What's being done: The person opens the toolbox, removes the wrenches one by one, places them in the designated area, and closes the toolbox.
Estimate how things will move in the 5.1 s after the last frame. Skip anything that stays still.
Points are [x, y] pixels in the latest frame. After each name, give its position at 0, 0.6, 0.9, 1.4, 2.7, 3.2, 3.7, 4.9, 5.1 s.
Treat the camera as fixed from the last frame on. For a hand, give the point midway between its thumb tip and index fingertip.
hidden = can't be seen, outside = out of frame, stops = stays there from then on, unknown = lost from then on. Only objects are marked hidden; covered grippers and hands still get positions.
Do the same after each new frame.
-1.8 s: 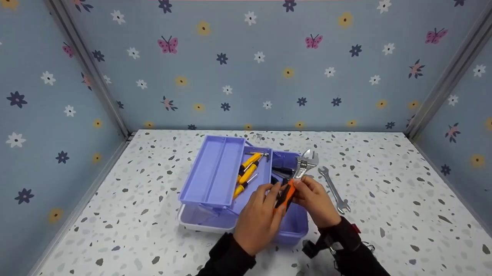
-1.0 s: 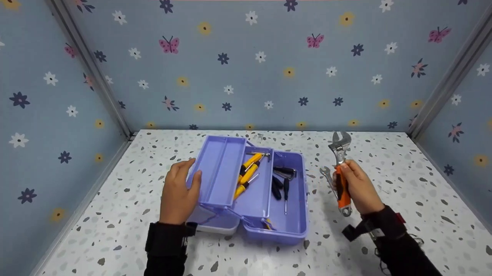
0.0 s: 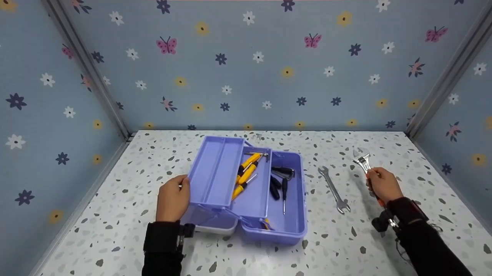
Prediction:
adjustable wrench with orange and black handle: [373, 181] [369, 190] stops
left hand: [184, 173] [184, 174] [184, 174] [184, 175] [183, 175] [184, 176] [183, 175] [173, 182] [181, 194]
right hand: [361, 168] [358, 179] [357, 182] [356, 182] [360, 185] [332, 161] [294, 170] [294, 180] [294, 181]

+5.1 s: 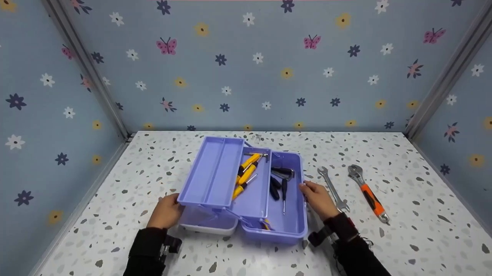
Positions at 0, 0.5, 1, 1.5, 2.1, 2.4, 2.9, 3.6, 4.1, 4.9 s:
purple toolbox with white lid and pink handle: [244, 192] [244, 192] [247, 190] [249, 189] [254, 187] [258, 186] [270, 185] [274, 188] stops
left hand: [181, 194] [185, 197] [183, 185] [183, 173] [192, 166] [204, 167] [243, 172] [298, 200] [302, 207] [296, 208]

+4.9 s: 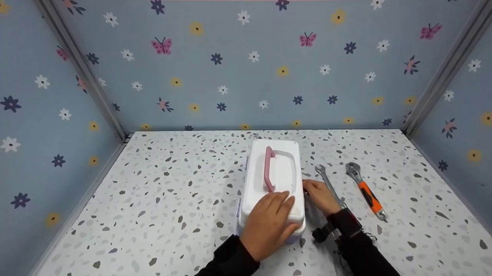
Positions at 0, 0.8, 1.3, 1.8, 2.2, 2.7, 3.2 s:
right hand: [294, 178] [307, 174] [302, 172] [296, 176] stops

